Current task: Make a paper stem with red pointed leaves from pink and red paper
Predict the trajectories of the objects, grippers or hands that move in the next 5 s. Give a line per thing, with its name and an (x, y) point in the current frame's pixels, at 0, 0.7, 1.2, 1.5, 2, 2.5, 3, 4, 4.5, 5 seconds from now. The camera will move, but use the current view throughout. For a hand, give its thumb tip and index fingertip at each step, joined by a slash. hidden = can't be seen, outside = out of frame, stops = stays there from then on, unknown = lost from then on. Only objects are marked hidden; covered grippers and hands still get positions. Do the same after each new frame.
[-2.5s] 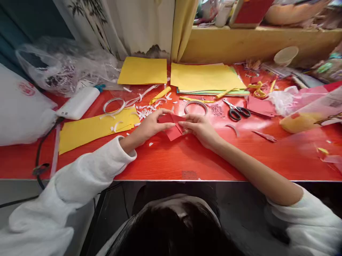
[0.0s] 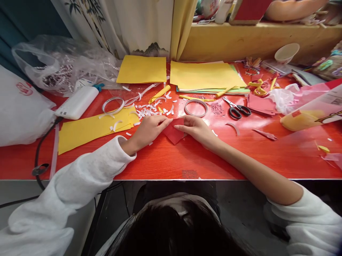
left hand: (172, 120)/(172, 126) (173, 123)/(179, 117) (173, 123)/(178, 118) (175, 122)/(180, 120) (174, 127)/(180, 122) (175, 123)/(175, 124) (173, 124)/(176, 122) (174, 124)/(178, 123) (175, 124)/(178, 124) (176, 127)/(176, 129)
right hand: (175, 125)/(174, 125) (179, 120)/(177, 124) (179, 122)/(179, 125) (179, 123)/(177, 124) (178, 121)/(177, 125) (177, 122)/(178, 126) (180, 123)/(178, 126) (176, 121)/(178, 128) (176, 122)/(178, 129) (178, 123)/(180, 131)

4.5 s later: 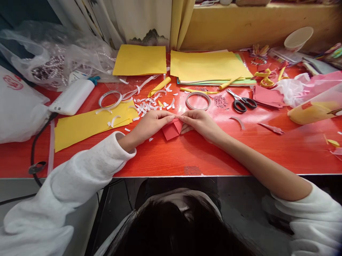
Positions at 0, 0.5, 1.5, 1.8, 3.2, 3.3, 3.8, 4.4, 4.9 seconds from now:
folded red paper square: (172, 129) (174, 130) (179, 127) (182, 128) (179, 119) (179, 119) (179, 122) (179, 118) (180, 114)
left hand: (176, 118)/(179, 118) (177, 122)/(177, 124) (178, 124)/(172, 128) (179, 127)/(174, 129) (176, 116)/(171, 120) (175, 117)/(170, 123) (176, 115)/(168, 120) (178, 120)/(170, 123) (178, 123)/(169, 129)
right hand: (178, 116)/(179, 124) (179, 117)/(182, 126) (181, 112)/(182, 121) (182, 111)/(183, 120) (173, 123)/(173, 127) (173, 124)/(172, 127) (173, 128)/(173, 130) (174, 121)/(176, 125) (176, 118)/(177, 125)

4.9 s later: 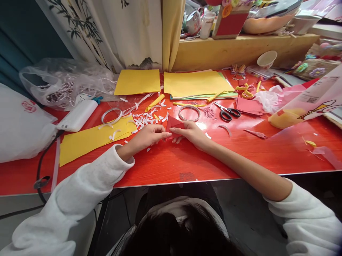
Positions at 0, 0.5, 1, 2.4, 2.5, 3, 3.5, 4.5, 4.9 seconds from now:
folded red paper square: (173, 126) (172, 139) (172, 140) (174, 138) (174, 138) (171, 141) (172, 143) stops
left hand: (172, 134)/(164, 140) (170, 128)/(166, 131) (170, 129)/(166, 130) (169, 128)/(169, 127) (169, 129)/(169, 127) (169, 130)/(170, 126) (170, 129)/(169, 131) (170, 131)/(167, 136) (171, 130)/(167, 136)
right hand: (169, 130)/(171, 135) (168, 135)/(171, 138) (170, 134)/(168, 137) (175, 122)/(166, 132) (173, 125)/(166, 133) (169, 132)/(166, 140) (167, 136)/(168, 143) (166, 142)/(178, 144) (166, 140)/(174, 146)

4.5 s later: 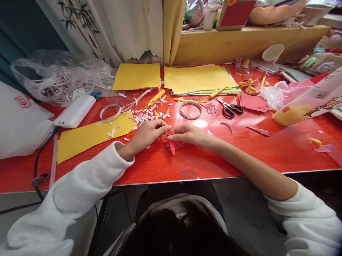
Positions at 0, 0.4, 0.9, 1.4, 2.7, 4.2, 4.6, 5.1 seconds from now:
right hand: (166, 138)/(179, 141) (167, 137)/(175, 143) (168, 138)/(177, 142) (168, 134)/(173, 144) (168, 141)/(177, 144) (167, 133)/(168, 141) stops

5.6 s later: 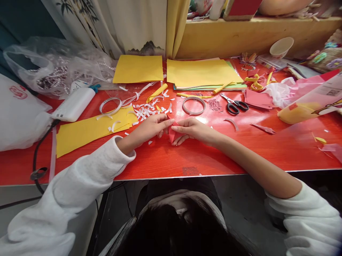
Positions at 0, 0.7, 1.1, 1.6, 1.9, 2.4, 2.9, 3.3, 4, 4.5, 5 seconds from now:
folded red paper square: (172, 132) (172, 129) (172, 132) (171, 133) (169, 128) (175, 125) (176, 122) stops
left hand: (175, 120)/(170, 128) (175, 126)/(176, 122) (175, 120)/(167, 128) (174, 120)/(163, 129) (171, 117)/(161, 126) (174, 121)/(169, 110) (173, 129)/(173, 127) (173, 123)/(171, 125) stops
right hand: (170, 128)/(170, 136) (173, 123)/(169, 133) (170, 127)/(169, 135) (172, 130)/(170, 137) (173, 129)/(171, 138) (174, 122)/(176, 127) (175, 123)/(173, 126) (175, 128)/(171, 127) stops

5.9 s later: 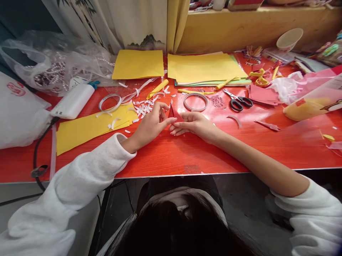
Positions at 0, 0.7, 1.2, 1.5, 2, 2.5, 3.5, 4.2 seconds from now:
left hand: (175, 119)/(169, 112) (175, 120)/(169, 124) (175, 116)/(170, 123) (175, 113)/(170, 123) (176, 115)/(169, 122) (175, 117)/(168, 124) (178, 120)/(175, 118) (174, 121)/(170, 120)
right hand: (174, 124)/(173, 125) (173, 127)/(171, 130) (171, 129)/(169, 131) (174, 120)/(172, 129) (174, 117)/(172, 130) (174, 120)/(172, 133) (176, 115)/(175, 124) (175, 118)/(174, 126)

